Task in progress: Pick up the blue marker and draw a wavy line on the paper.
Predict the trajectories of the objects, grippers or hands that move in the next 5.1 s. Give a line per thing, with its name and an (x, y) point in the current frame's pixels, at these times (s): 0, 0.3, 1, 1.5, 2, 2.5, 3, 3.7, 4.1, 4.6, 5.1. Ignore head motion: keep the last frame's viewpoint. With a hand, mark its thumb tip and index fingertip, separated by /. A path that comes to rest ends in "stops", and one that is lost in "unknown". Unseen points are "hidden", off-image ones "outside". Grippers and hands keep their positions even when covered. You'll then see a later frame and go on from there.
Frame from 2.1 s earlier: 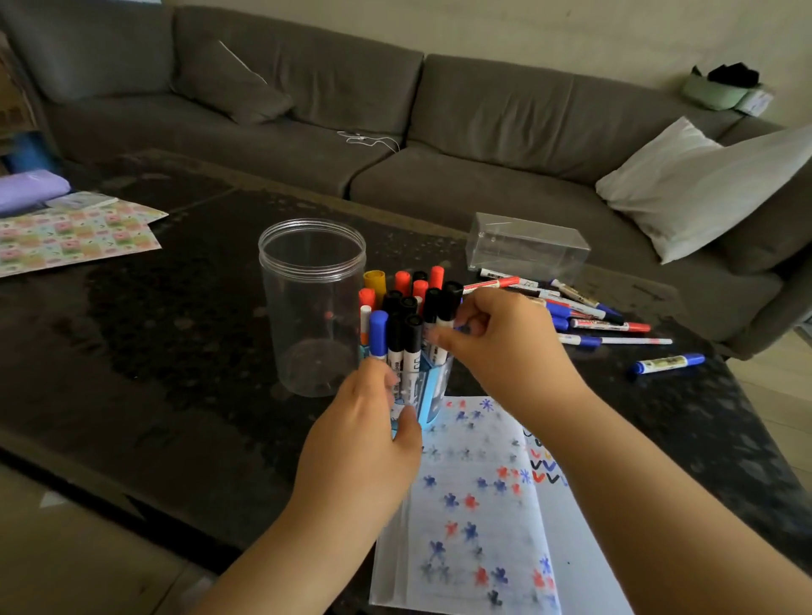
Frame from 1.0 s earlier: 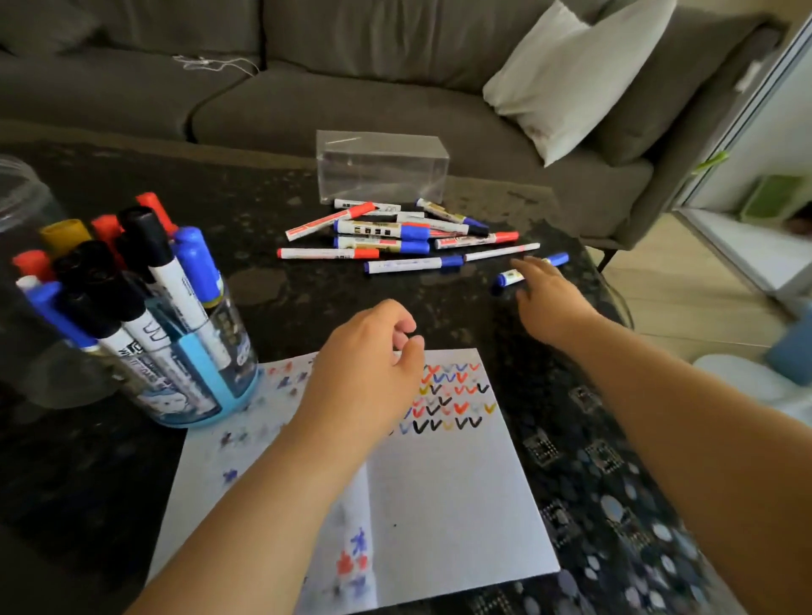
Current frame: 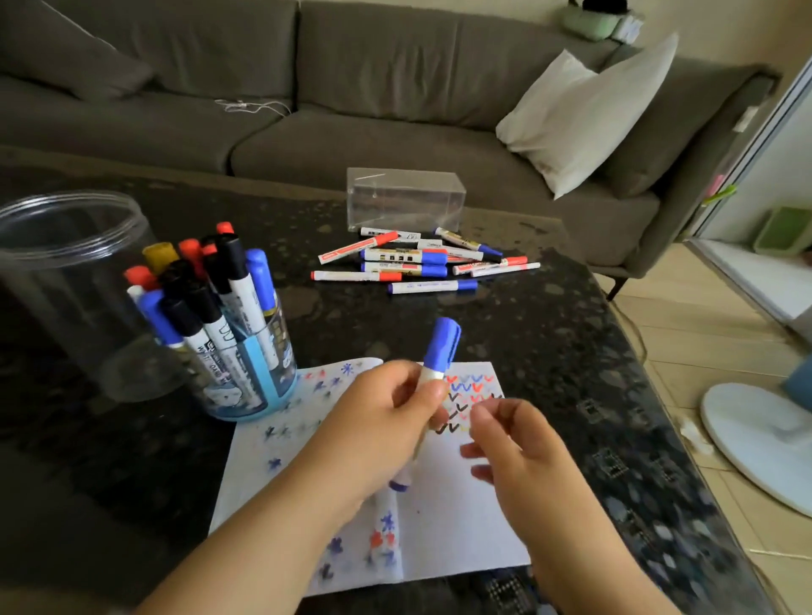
blue-capped marker with gold label: (428, 387) (469, 404) (476, 447) (460, 494) (427, 450) (488, 456) (584, 396) (569, 414) (573, 414) (596, 391) (546, 394)
large blue marker cap: (441, 345) (489, 387) (499, 375) (436, 403) (365, 378) (374, 403) (429, 431) (453, 456) (454, 459) (453, 401) (467, 416)
left hand: (438, 371)/(449, 385) (465, 404)/(474, 438) (434, 397)/(453, 427) (441, 371)/(468, 414) (368, 349)/(380, 369) (383, 388)/(378, 390) (437, 425)/(442, 398) (459, 446)/(464, 431) (461, 444)/(462, 429) (445, 401)/(458, 391) (464, 415)/(481, 414)
right hand: (467, 405)/(461, 417) (470, 369)/(441, 413) (492, 370)/(448, 395) (436, 396)/(406, 445) (404, 440)/(433, 480) (464, 404)/(458, 384) (539, 363)/(507, 388) (512, 406)/(526, 424) (523, 410)/(538, 427) (548, 369)/(537, 391) (524, 366)/(529, 407)

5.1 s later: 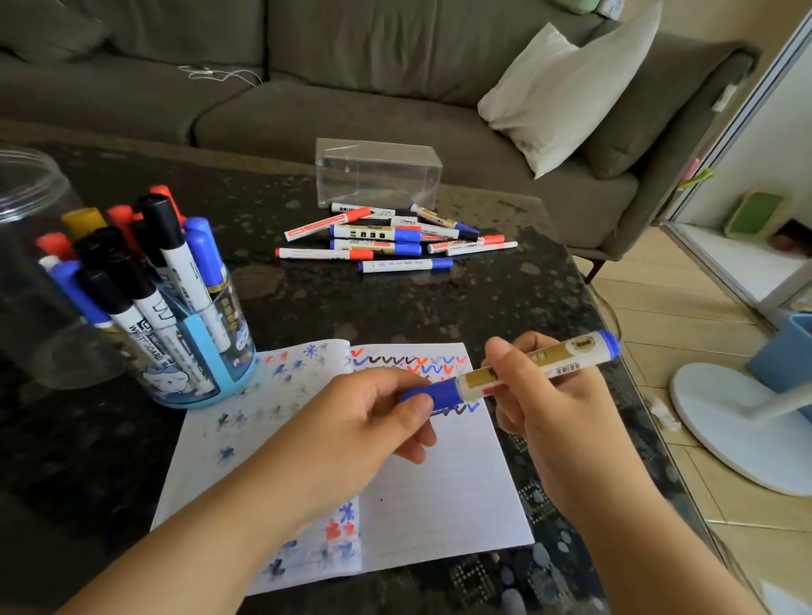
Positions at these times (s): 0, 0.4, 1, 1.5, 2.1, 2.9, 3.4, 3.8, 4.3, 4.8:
blue-capped marker with gold label: (514, 372) (499, 374) (321, 402) (187, 239) (143, 234) (202, 242) (119, 218) (123, 218) (71, 132) (103, 170)
blue pen holder full of markers: (180, 340) (180, 340) (180, 340) (179, 341) (177, 340) (182, 340) (182, 342) (181, 343) (182, 344) (196, 336)
large blue marker cap: (431, 397) (427, 406) (280, 399) (231, 196) (173, 180) (244, 182) (125, 148) (128, 143) (86, 32) (130, 85)
left hand: (428, 395)/(447, 394) (427, 396)/(438, 416) (279, 403)/(273, 413) (106, 361)/(91, 289) (92, 346)/(57, 278) (97, 352)/(85, 297) (104, 339)/(60, 303) (75, 309)/(73, 284) (48, 327)/(69, 268) (106, 278)/(121, 280)
right hand: (490, 341)/(496, 386) (474, 345)/(505, 384) (306, 438)/(289, 392) (153, 245)/(175, 236) (112, 211)/(122, 208) (169, 220)/(199, 223) (69, 182)/(100, 179) (73, 186)/(104, 179) (38, 105)/(38, 86) (84, 145)/(65, 116)

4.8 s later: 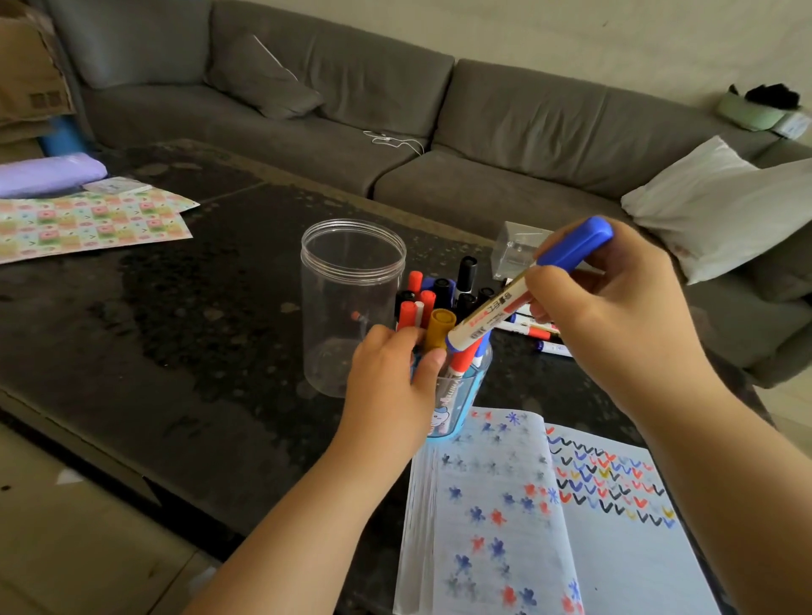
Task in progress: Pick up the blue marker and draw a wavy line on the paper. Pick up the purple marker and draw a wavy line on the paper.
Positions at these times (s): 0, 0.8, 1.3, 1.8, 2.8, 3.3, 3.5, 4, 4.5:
blue-capped marker with gold label: (524, 287) (534, 316) (488, 321) (473, 352) (463, 373) stops
white marker with purple-blue print: (554, 349) (554, 349) (554, 349) (554, 349) (554, 349) (554, 349) (583, 359) (793, 451) (773, 586)
blue pen holder full of markers: (450, 387) (455, 385) (446, 390) (444, 389) (433, 387) stops
large blue marker cap: (576, 243) (563, 262) (510, 284) (484, 329) (470, 350) stops
small purple-blue marker cap: (624, 362) (624, 362) (624, 362) (624, 362) (624, 362) (615, 368) (612, 370) (808, 407) (696, 466)
left hand: (441, 339)/(435, 338) (478, 358)/(439, 291) (419, 356)/(426, 344) (410, 362)/(424, 350) (545, 400)/(548, 402) (582, 390)/(584, 375) (582, 396)/(585, 381) (631, 419)/(640, 412) (696, 462)/(732, 487)
right hand: (525, 272)/(532, 257) (516, 276)/(523, 287) (465, 314)/(478, 309) (436, 363)/(459, 353) (592, 414)/(587, 400) (610, 371)/(608, 344) (602, 365)/(600, 346) (759, 422)/(735, 411) (724, 476)/(705, 513)

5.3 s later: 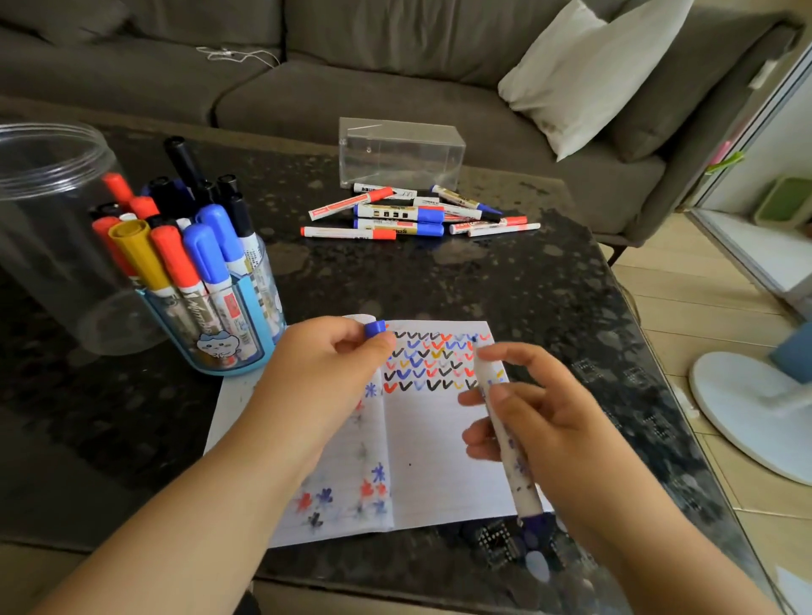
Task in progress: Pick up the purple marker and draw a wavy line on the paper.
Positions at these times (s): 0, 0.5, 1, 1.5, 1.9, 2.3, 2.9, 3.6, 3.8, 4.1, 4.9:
white marker with purple-blue print: (507, 437) (495, 381) (432, 393) (432, 388) (459, 365) (592, 333) (628, 348) (375, 334) (297, 376) (204, 295) hidden
blue pen holder full of markers: (213, 312) (213, 312) (213, 312) (213, 312) (213, 312) (213, 312) (213, 312) (213, 312) (213, 312) (227, 311) (231, 310)
small purple-blue marker cap: (374, 330) (356, 369) (347, 377) (343, 379) (346, 356) (437, 351) (497, 395) (352, 363) (312, 384) (381, 319) (139, 136)
left hand: (392, 324)/(393, 338) (380, 373)/(372, 372) (369, 376)/(361, 368) (366, 376)/(358, 365) (367, 354)/(365, 354) (427, 366)/(440, 353) (489, 390)/(508, 416) (381, 353)/(382, 372) (356, 374)/(352, 389) (222, 341)/(207, 280) (173, 319)/(154, 254)
right hand: (491, 381)/(466, 357) (451, 352)/(426, 380) (396, 385)/(409, 401) (402, 386)/(422, 406) (425, 355)/(431, 366) (527, 335)/(532, 360) (531, 324)/(557, 379) (441, 348)/(447, 362) (358, 400)/(342, 364) (346, 339)/(334, 320) (133, 193)/(166, 208)

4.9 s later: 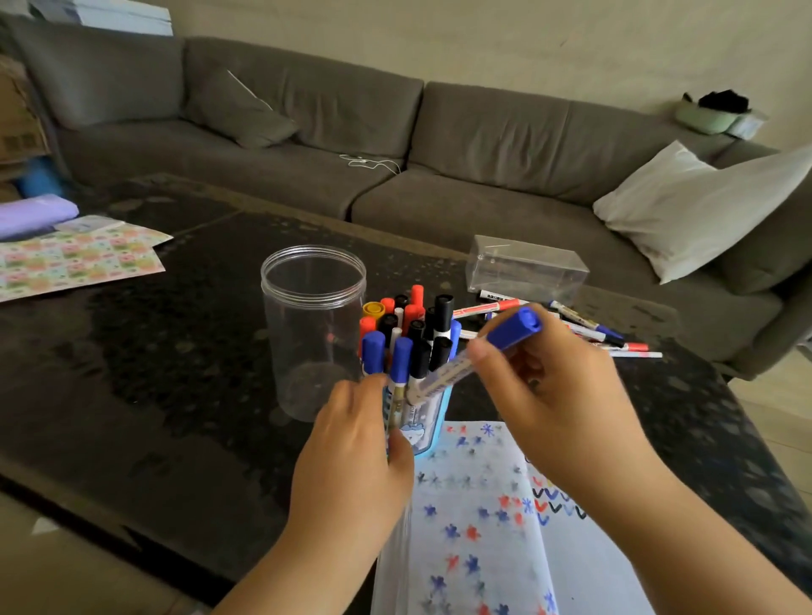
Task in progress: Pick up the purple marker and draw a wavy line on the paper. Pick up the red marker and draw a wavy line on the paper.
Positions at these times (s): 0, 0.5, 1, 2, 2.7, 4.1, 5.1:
white marker with purple-blue print: (472, 356) (481, 330) (422, 326) (408, 318) (422, 317) (439, 308) (439, 308)
red-capped white marker: (469, 335) (469, 335) (469, 335) (469, 335) (469, 335) (469, 335) (499, 358)
small purple-blue marker cap: (514, 330) (523, 293) (442, 288) (410, 278) (426, 288) (441, 281) (441, 281)
red marker cap: (514, 344) (514, 344) (514, 344) (514, 344) (514, 344) (514, 344) (603, 394)
left hand: (404, 417)/(398, 362) (411, 412)/(396, 380) (402, 409)/(389, 391) (403, 414)/(393, 405) (422, 402)/(423, 362) (531, 416)/(534, 402) (536, 382)/(548, 374)
right hand: (469, 350)/(483, 360) (484, 303)/(488, 319) (411, 307)/(432, 314) (383, 299)/(409, 291) (405, 277)/(407, 276) (584, 424)/(574, 406) (514, 359)/(515, 349)

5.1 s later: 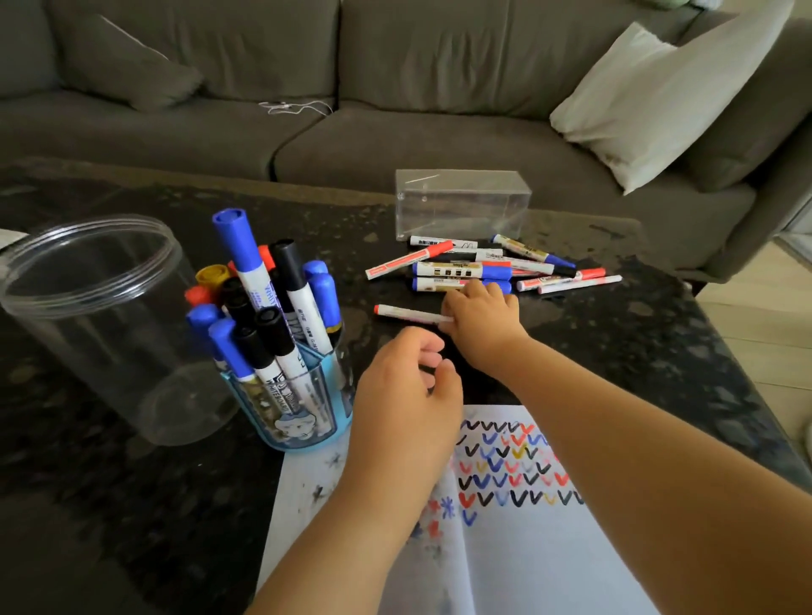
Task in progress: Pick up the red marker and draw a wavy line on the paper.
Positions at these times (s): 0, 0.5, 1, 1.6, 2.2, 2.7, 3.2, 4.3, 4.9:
red-capped white marker: (425, 317) (646, 578) outside outside (583, 564) (612, 586) outside hidden (629, 554)
red marker cap: (532, 357) (644, 428) (564, 475) (578, 497) (530, 476) (543, 478) (580, 539) (452, 606) (433, 520)
left hand: (442, 351)/(454, 339) (511, 421)/(529, 427) (566, 469)/(615, 500) (569, 475)/(651, 500) (534, 457)/(563, 471) (542, 463)/(587, 485) (596, 527)/(628, 538) (464, 564)/(478, 604) (445, 509)/(451, 502)
right hand: (442, 315)/(446, 302) (594, 455)/(568, 457) (593, 468)/(562, 575) (584, 491)/(585, 605) (547, 493)/(528, 553) (548, 503)/(569, 607) (583, 531)/(590, 612) outside (546, 459)/(497, 494)

